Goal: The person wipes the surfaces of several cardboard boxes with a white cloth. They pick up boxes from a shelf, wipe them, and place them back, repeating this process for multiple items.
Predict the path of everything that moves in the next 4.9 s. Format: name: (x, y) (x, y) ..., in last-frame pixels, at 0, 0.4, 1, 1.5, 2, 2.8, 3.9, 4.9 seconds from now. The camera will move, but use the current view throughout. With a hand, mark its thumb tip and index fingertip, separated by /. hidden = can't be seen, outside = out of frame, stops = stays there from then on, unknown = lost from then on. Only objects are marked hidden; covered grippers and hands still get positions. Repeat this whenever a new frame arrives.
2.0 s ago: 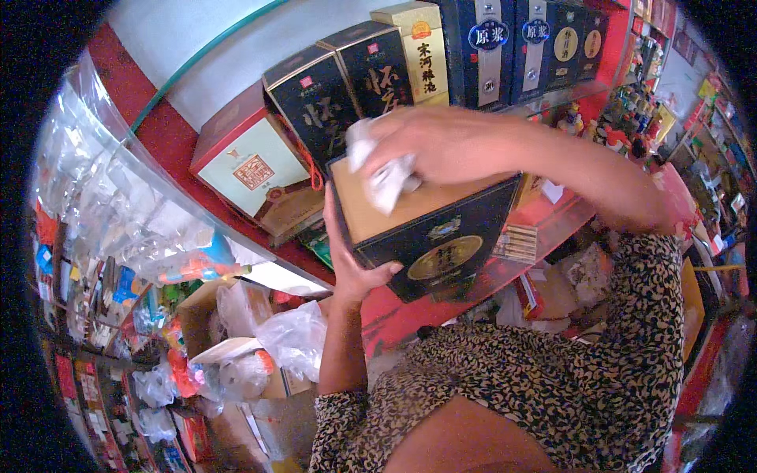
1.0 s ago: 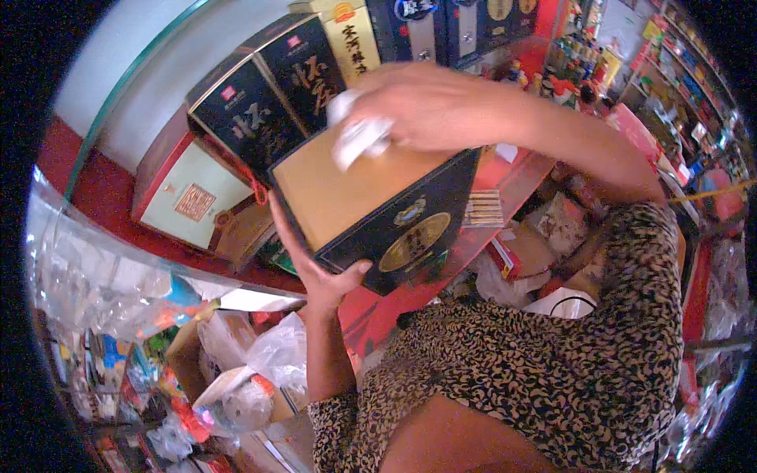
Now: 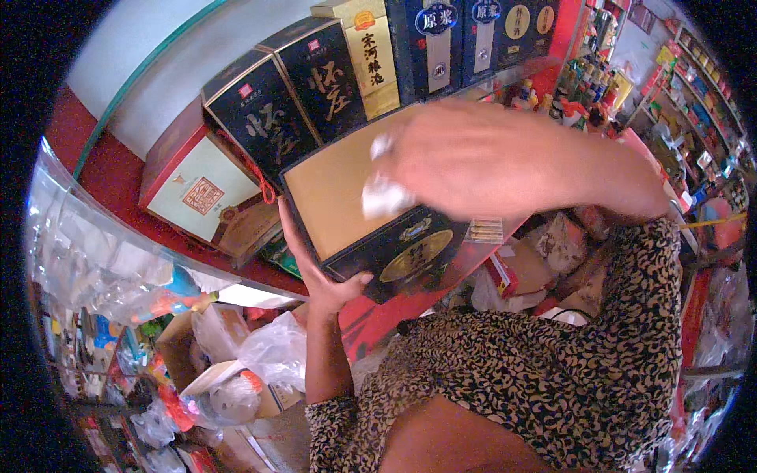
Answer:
white cloth: (383, 189) (491, 73) (443, 123) (382, 193) (486, 230) (511, 134) outside (179, 2)
dark blue liquor box with gold oval: (373, 219) (391, 203) (383, 201) (380, 225) (398, 202) outside hidden hidden
left hand: (374, 274)/(282, 203) (387, 271)/(277, 197) (368, 283)/(336, 246) (379, 289)/(343, 245) (382, 293)/(334, 247) (247, 200)/(125, 73) unknown
right hand: (415, 181)/(406, 174) (502, 62)/(479, 51) (452, 230)/(450, 204) (435, 190)/(380, 202) (493, 234)/(481, 210) (473, 121)/(493, 74) unknown

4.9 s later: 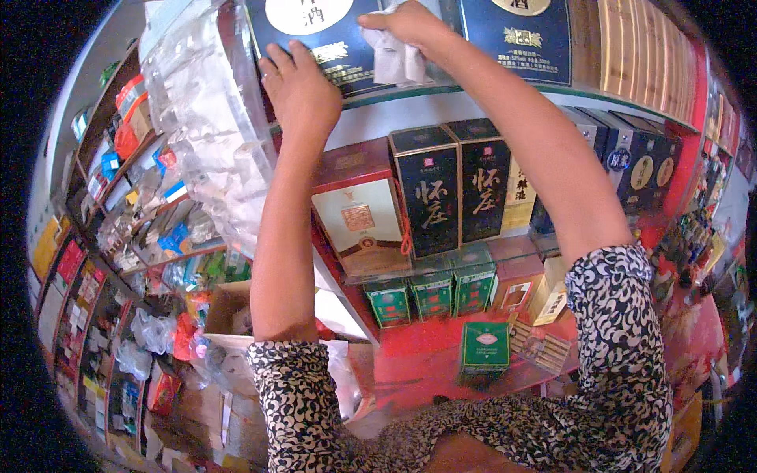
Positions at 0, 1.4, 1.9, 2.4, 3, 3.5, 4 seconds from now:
white cloth: (395, 54) (530, 62) (589, 178) (613, 303) (619, 418) (593, 403) (602, 340)
dark blue liquor box with gold oval: (322, 38) (283, 129) stops
dark blue liquor box with gold oval: (518, 33) (452, 39) (442, 60) hidden hidden hidden hidden
left hand: (313, 74)/(291, 41) (398, 46)/(377, 27) (377, 62)/(356, 51) (448, 169)/(436, 142) (467, 369)/(494, 324) (458, 373)/(480, 326) (420, 398)/(436, 347)
right hand: (359, 20)/(381, 32) (506, 24)/(532, 16) unknown

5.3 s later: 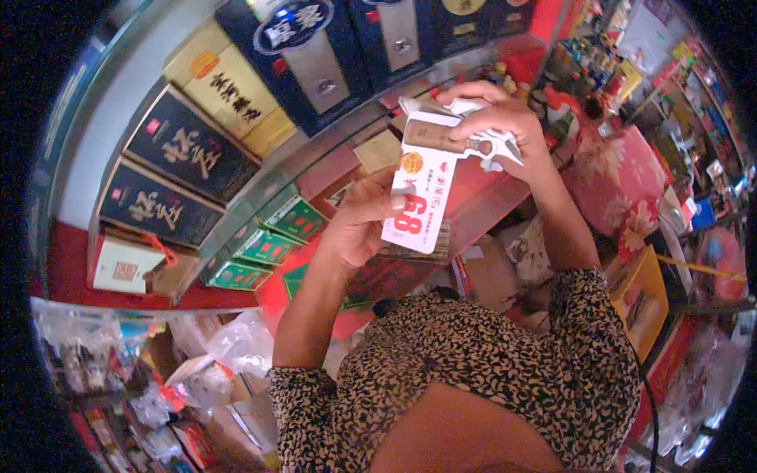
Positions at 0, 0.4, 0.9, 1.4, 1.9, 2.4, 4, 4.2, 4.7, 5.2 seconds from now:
white cloth: (487, 136) (394, 242) (316, 68) (237, 167) (376, 252) (434, 84) outside outside outside outside
white price card marked 68: (423, 183) (319, 165) (296, 229) (264, 184) (236, 139) outside outside outside stops
left hand: (392, 195)/(419, 176) (332, 201)/(328, 178) (295, 260)/(289, 235) (275, 220)/(266, 199) (254, 172)/(249, 164) (333, 30)/(309, 3) outside outside outside (678, 166)/(686, 146)
right hand: (472, 149)/(456, 129) (389, 232)/(360, 209) (333, 77)/(301, 44) (311, 254)/(267, 249) (398, 246)/(364, 244) (425, 12)/(391, 17) outside outside outside outside

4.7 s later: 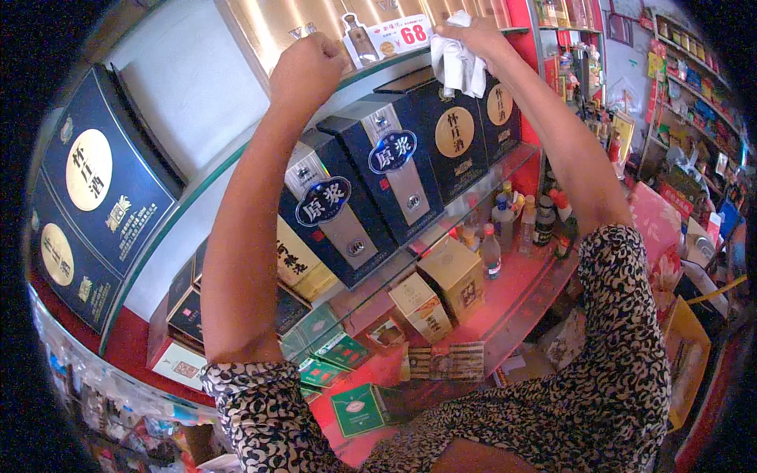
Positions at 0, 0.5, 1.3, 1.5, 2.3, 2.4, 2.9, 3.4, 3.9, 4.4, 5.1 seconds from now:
white cloth: (457, 61) (468, 64) (449, 59) (452, 58) (339, 94) (341, 92) (337, 78) (320, 53) (314, 63) (325, 80) (432, 210)
shiny gold liquor box: (278, 26) (278, 26) (278, 26) (278, 26) (284, 58) (287, 60) (278, 61) (255, 38) (228, 83) (229, 124) (338, 211)
left hand: (340, 61)/(332, 57) (445, 425)/(431, 418) (455, 289)/(474, 260) (374, 201)/(389, 175) (260, 40)/(253, 53) (259, 37)/(266, 58) (258, 35)/(224, 42) (253, 45)/(252, 53) (169, 59)/(202, 67) (173, 46)/(218, 32) (258, 258)/(246, 166)
right hand: (437, 32)/(446, 35) (445, 29)/(448, 28) (423, 28)/(424, 26) (427, 27)/(436, 29) (303, 59)/(330, 43) (308, 57)/(335, 42) (316, 32)/(336, 23) (303, 21)/(325, 16) (256, 39)/(261, 33) (253, 26)/(284, 10) (552, 166)/(560, 127)

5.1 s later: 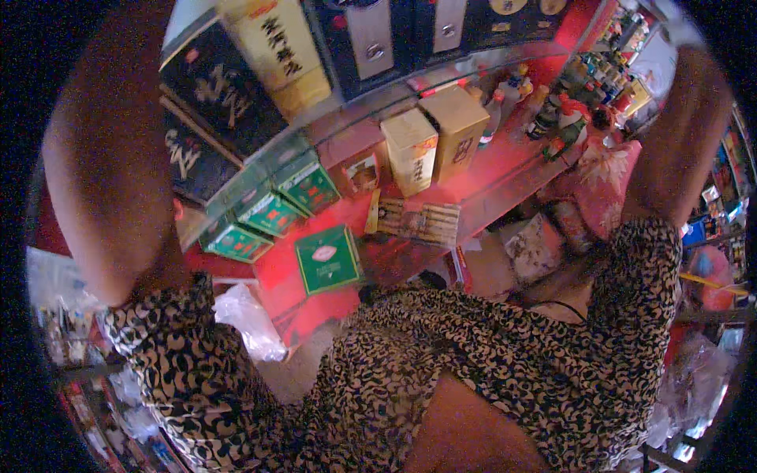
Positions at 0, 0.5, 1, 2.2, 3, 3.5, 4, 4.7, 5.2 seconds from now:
white cloth: (506, 35) (528, 148) (439, 224) (388, 102) (269, 176) (306, 91) (324, 111) (412, 117) (489, 146)
shiny gold liquor box: outside (457, 80) (378, 146) (388, 185) (352, 193) (344, 177) (343, 192) (337, 178) (347, 178)
left hand: outside (442, 121)/(380, 50) (381, 232)/(331, 189) (343, 246)/(296, 163) (326, 269)/(299, 194) (315, 261)/(292, 221) (312, 255)/(282, 201) (307, 254)/(286, 212) (317, 241)/(289, 192)
right hand: (632, 58)/(633, 42) (521, 93)/(527, 73) (421, 212)/(420, 178) (363, 129)/(307, 98) (300, 145)/(257, 162) (320, 99)/(273, 107) (406, 108)/(364, 108) (415, 139)/(407, 102) (479, 166)/(478, 140)

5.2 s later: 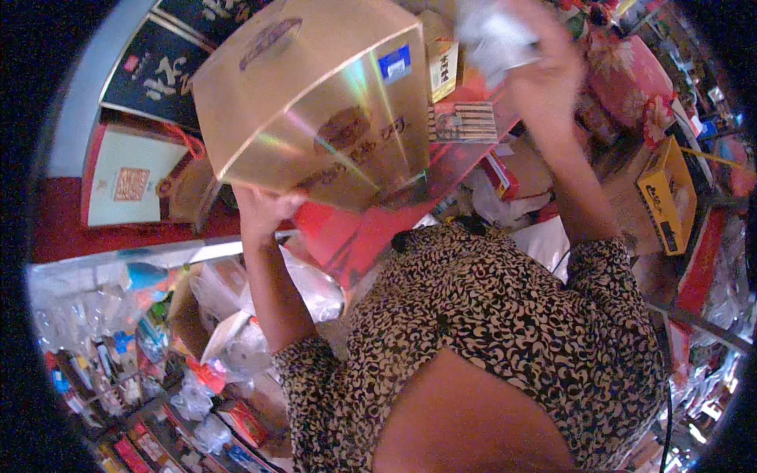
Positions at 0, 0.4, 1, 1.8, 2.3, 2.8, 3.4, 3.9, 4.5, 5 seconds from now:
white cloth: (494, 38) (349, 193) (250, 130) (418, 194) (466, 212) (350, 239) (196, 157) (343, 184) (289, 171) (308, 171)
shiny gold liquor box: (319, 112) (319, 108) (395, 54) (324, 102) (311, 114) (280, 126) (280, 126) (274, 142) (373, 87) (355, 103)
left hand: (307, 195)/(268, 149) (312, 173)/(242, 106) (321, 176)/(243, 94) (325, 189)/(240, 106) (325, 182)/(221, 99) (304, 215)/(193, 167) (160, 162)/(128, 154) (345, 188)/(334, 171) (284, 171)/(258, 142) (320, 174)/(300, 142)
right hand: (487, 64)/(477, 33) (391, 197)/(368, 193) (299, 175)/(264, 165) (432, 199)/(417, 181) (457, 202)/(440, 194) (369, 239)/(326, 191) outside outside (409, 178)/(408, 154) (404, 183)/(403, 151)

